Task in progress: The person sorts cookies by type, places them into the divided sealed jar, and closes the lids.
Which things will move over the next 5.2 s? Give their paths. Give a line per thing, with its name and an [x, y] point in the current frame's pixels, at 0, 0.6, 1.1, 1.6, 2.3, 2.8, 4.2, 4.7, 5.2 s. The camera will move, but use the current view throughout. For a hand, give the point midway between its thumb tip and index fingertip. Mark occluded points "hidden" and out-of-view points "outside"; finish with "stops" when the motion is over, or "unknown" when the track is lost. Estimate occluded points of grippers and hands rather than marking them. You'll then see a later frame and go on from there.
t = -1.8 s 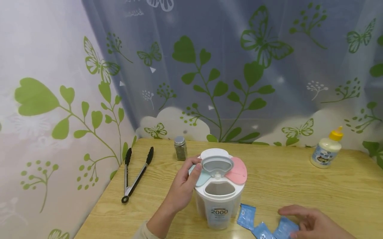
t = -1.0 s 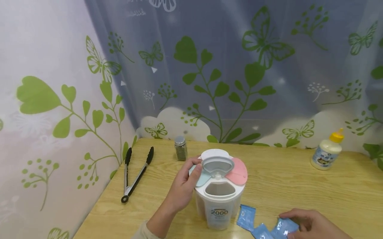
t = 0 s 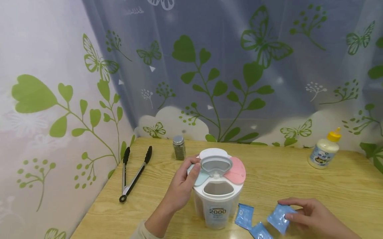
blue cookie packet: [281, 218] [279, 211] [272, 204] [263, 196] [239, 178] [228, 178] hidden hidden hidden
right hand: [278, 204] [277, 196] [273, 189] [262, 182] [242, 168] [231, 169] [256, 184] [261, 199] [262, 211]

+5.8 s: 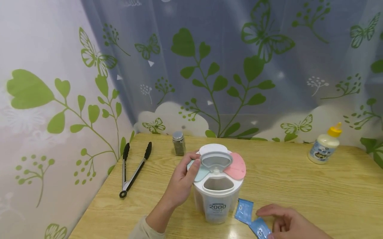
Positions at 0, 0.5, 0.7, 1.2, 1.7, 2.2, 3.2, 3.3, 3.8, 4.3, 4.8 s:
blue cookie packet: [261, 230] [261, 228] [262, 227] [266, 224] [269, 219] [259, 202] [226, 172] [224, 172] [218, 177] [218, 185] [218, 185]
right hand: [261, 218] [258, 221] [259, 220] [261, 213] [262, 203] [256, 188] [229, 165] [228, 167] [224, 172] [232, 175] [252, 173]

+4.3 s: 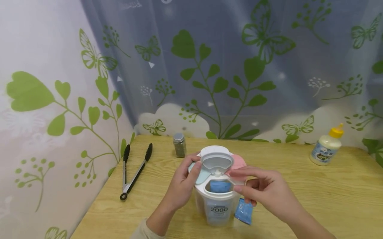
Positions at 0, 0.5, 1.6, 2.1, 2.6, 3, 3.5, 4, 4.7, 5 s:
blue cookie packet: [244, 211] [244, 211] [244, 210] [245, 212] [244, 213] [246, 211] [253, 204] [261, 193] [241, 175] [231, 171]
right hand: [233, 177] [253, 175] [242, 198] [242, 203] [242, 200] [245, 196] [250, 190] [261, 176] [245, 160] [236, 163]

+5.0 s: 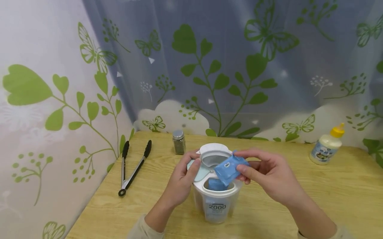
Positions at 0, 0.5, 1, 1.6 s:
blue cookie packet: [230, 170] [220, 180] [221, 182] [216, 188]
right hand: [235, 161] [230, 166] [228, 169] [236, 163]

